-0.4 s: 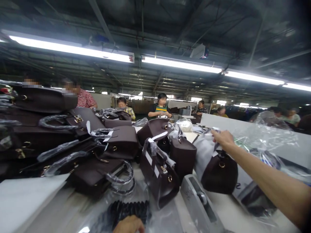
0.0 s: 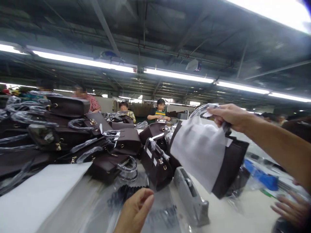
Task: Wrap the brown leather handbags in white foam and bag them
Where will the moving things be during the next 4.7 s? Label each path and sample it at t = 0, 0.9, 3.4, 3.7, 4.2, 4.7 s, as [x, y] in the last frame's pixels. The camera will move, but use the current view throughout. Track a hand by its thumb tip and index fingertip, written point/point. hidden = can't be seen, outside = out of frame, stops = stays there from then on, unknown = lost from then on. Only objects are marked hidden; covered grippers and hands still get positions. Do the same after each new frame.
brown handbag with white foam wrap: [208, 154] outside outside stops
left hand: [153, 195]/[154, 198] outside unknown
right hand: [206, 109]/[214, 115] outside outside outside outside outside

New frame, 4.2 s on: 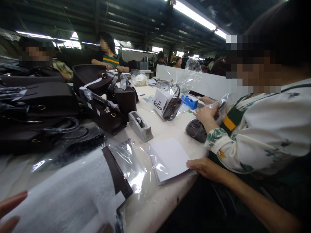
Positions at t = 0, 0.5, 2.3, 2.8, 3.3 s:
white card sheet: [169, 158] [96, 191] [99, 200] stops
clear printed plastic bag: [126, 162] [126, 162] [126, 162] [90, 177] [86, 173]
right hand: [192, 166]/[188, 164] [146, 190]/[131, 188] [87, 202]/[86, 189] [68, 190]/[82, 192] [51, 155]/[64, 156]

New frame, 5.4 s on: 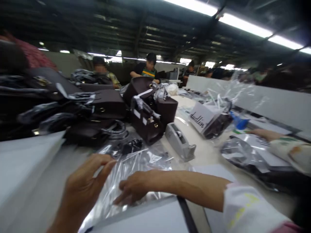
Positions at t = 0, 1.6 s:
brown handbag with white foam wrap: [146, 219] outside
white card sheet: [143, 220] outside
clear printed plastic bag: [131, 178] [130, 188]
right hand: [123, 211]/[113, 207] [185, 206]/[182, 193]

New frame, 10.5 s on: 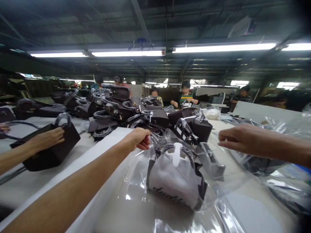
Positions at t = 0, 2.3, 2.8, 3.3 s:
white card sheet: [258, 210] [258, 210] [251, 193] hidden
right hand: [219, 148]/[229, 151] [256, 203]/[250, 174] outside/[291, 229] unknown

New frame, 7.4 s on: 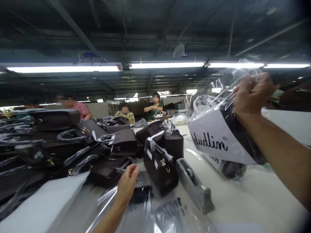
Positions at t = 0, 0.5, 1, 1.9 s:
brown handbag with white foam wrap: [228, 133] [217, 150] [210, 161] [210, 161]
brown leather handbag: [160, 168] [161, 167] [164, 174] outside
white card sheet: [219, 139] [206, 155] [199, 163] [199, 163]
clear printed plastic bag: [228, 123] [217, 145] [210, 158] [210, 158]
left hand: [139, 167]/[138, 166] [156, 145]/[155, 147] [153, 141]/[155, 143] outside

